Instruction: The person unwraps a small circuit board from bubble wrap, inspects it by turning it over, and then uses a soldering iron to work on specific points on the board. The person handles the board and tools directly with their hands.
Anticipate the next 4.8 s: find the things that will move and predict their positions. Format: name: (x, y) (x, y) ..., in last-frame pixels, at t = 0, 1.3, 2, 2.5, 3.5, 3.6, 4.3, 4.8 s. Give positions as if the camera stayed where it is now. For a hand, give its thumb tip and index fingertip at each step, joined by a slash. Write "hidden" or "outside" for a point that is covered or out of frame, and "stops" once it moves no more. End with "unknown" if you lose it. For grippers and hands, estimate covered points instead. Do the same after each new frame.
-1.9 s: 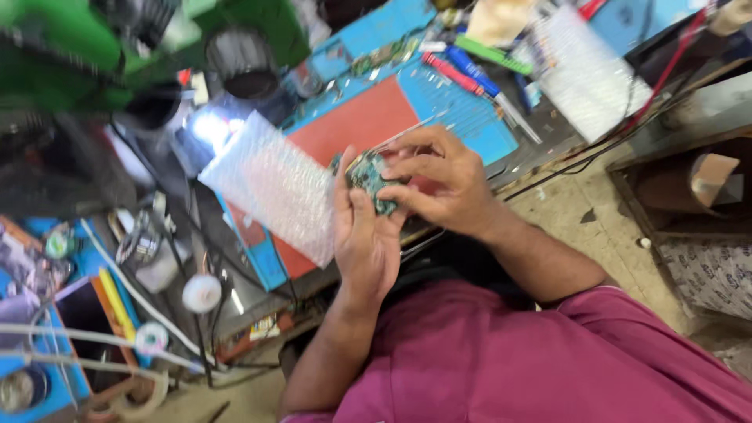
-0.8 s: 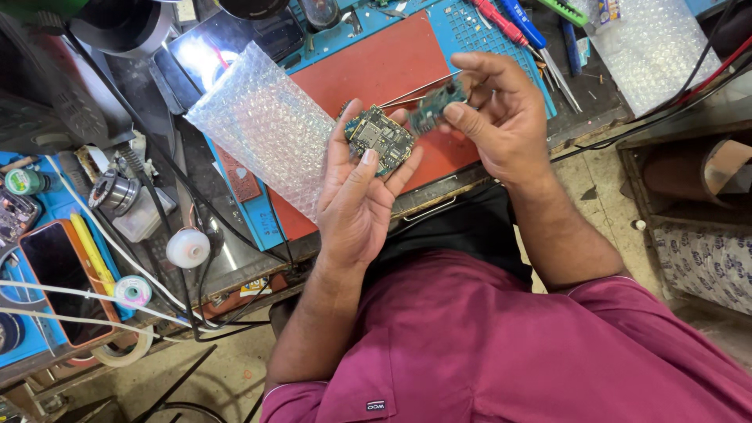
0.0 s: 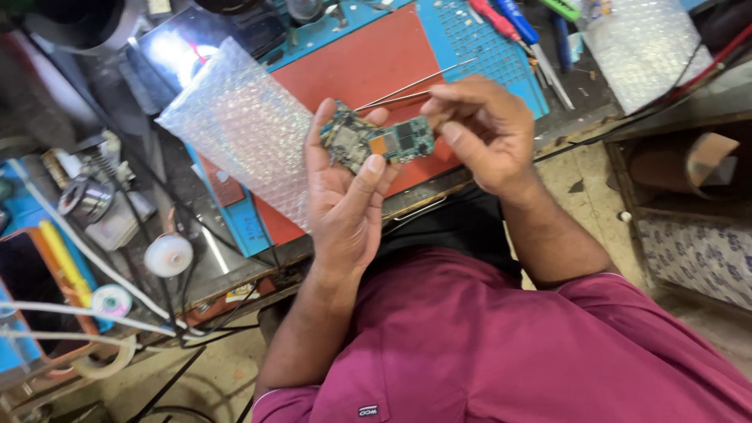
left hand: (374, 160)/(329, 104) (384, 158)/(327, 104) (381, 159)/(328, 106) (373, 155)/(328, 103) (341, 156)/(340, 102) (346, 156)/(339, 102) (366, 156)/(342, 101) (353, 161)/(342, 100)
right hand: (441, 128)/(436, 92) (424, 161)/(437, 92) (429, 158)/(446, 77) (423, 159)/(433, 100) (425, 147)/(408, 148) (421, 149)/(408, 153) (422, 141)/(416, 146) (445, 117)/(454, 90)

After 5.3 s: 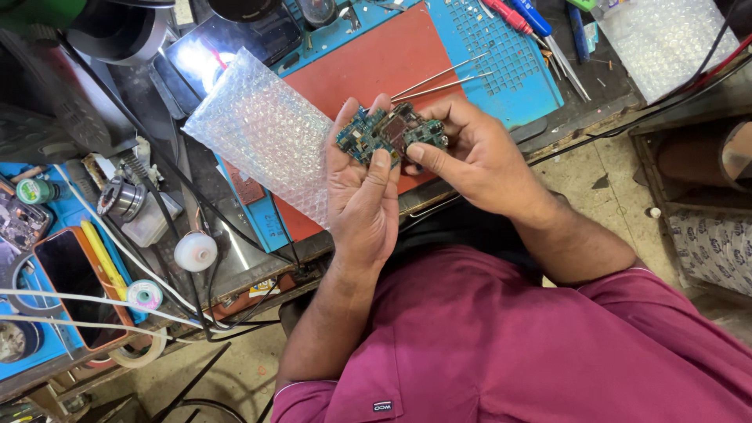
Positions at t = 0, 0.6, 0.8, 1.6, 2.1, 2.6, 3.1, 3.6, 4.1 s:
stack of small green circuit boards: (394, 133) (423, 99) (424, 94) (464, 77) (467, 80) (468, 82) (464, 84) (451, 89) (451, 87)
left hand: (383, 153)/(352, 104) (343, 148)/(329, 99) (354, 149)/(331, 97) (271, 136)/(351, 52) (332, 145)/(345, 54) (338, 152)/(366, 72) (358, 137)/(334, 90) (394, 143)/(356, 100) (401, 149)/(355, 103)
right hand: (416, 150)/(413, 124) (447, 108)/(444, 71) (451, 102)/(449, 63) (477, 95)/(480, 54) (479, 98)/(483, 60) (480, 98)/(482, 59) (476, 101)/(479, 57) (465, 107)/(469, 61) (464, 104)/(471, 61)

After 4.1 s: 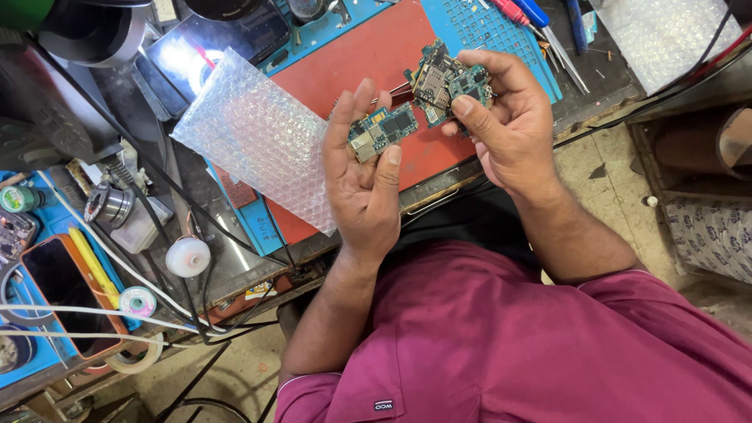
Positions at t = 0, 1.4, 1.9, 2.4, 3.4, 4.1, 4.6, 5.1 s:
stack of small green circuit boards: (447, 83) (415, 120) (409, 134) (397, 133) (394, 153) (417, 165) outside outside
left hand: (396, 149)/(348, 103) (416, 156)/(375, 90) (418, 161)/(394, 103) (399, 160)/(352, 96) (392, 157)/(374, 113) (367, 286)/(280, 223) (394, 282)/(388, 226) (407, 265)/(399, 222)
right hand: (461, 101)/(466, 56) (427, 125)/(423, 76) (437, 113)/(433, 88) (412, 152)/(396, 103) (427, 170)/(404, 145) (440, 169)/(420, 150) outside outside

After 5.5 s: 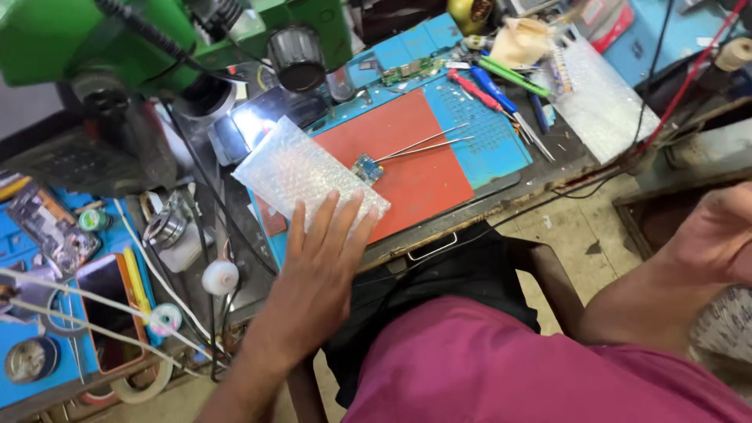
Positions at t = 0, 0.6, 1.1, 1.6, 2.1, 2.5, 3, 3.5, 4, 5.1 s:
stack of small green circuit boards: outside (586, 175) (455, 197) (423, 260) hidden hidden hidden (390, 331) (377, 321) (359, 297)
blue L-shaped circuit board: (367, 170) (367, 170) (367, 170) (367, 170) (356, 178) (346, 192) (448, 192) (617, 91) (518, 105) (378, 181)
bubble wrap pouch: (305, 179) (318, 191) (388, 267) (401, 280) (369, 323) (367, 336) (367, 340) (378, 334) (369, 326) (350, 295)
left hand: (339, 270)/(370, 209) (353, 248)/(378, 163) (418, 291)/(351, 222) (434, 294)/(362, 236) (398, 329)/(334, 273) (394, 346)/(333, 285) (396, 348)/(337, 287) (421, 352)/(341, 282) (408, 333)/(337, 280) (396, 298)/(307, 263)
right hand: outside outside (476, 197)/(468, 169) (426, 279)/(406, 245) (365, 208)/(350, 155) (364, 215)/(348, 180) (495, 209)/(458, 161) (663, 149)/(574, 58) (563, 155)/(508, 78) (409, 307)/(387, 247)

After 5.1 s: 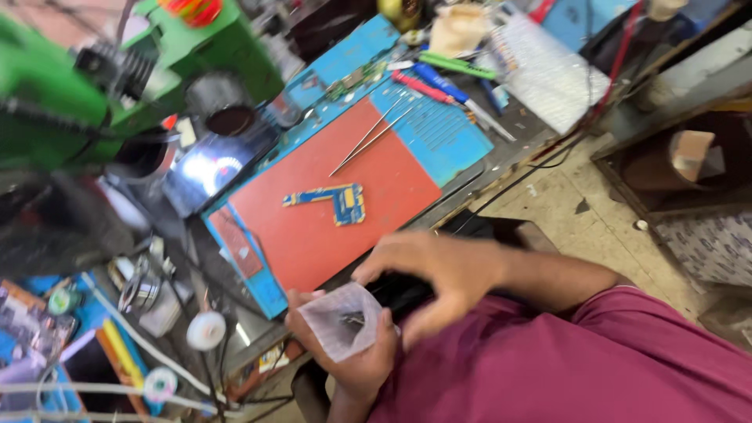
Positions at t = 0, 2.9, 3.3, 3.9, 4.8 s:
blue L-shaped circuit board: (342, 202) (342, 202) (342, 202) (342, 202) (338, 184)
left hand: (391, 312)/(293, 298) (327, 263)/(316, 248) (336, 261)/(329, 246) (356, 228)/(306, 164) (350, 217)/(295, 169)

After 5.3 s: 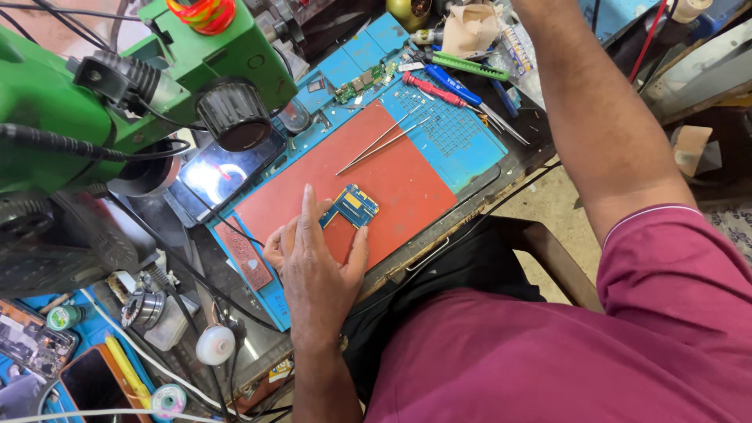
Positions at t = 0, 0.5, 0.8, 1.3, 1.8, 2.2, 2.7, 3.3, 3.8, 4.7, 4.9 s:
blue L-shaped circuit board: (354, 206) (355, 204) (359, 202) (358, 200) (365, 203) (340, 213) (362, 203) (342, 201) stops
soldering iron with grey handle: hidden (612, 30) (496, 8) (483, 8) (482, 4) (630, 101) (485, 197) (421, 212) (419, 213) (420, 210) (425, 210)
left hand: (365, 231)/(305, 186) (366, 232)/(302, 186) (368, 232)/(303, 184) (367, 230)/(303, 184) (369, 233)/(304, 186) (339, 221)/(289, 188) (367, 233)/(306, 189) (363, 226)/(293, 182) stops

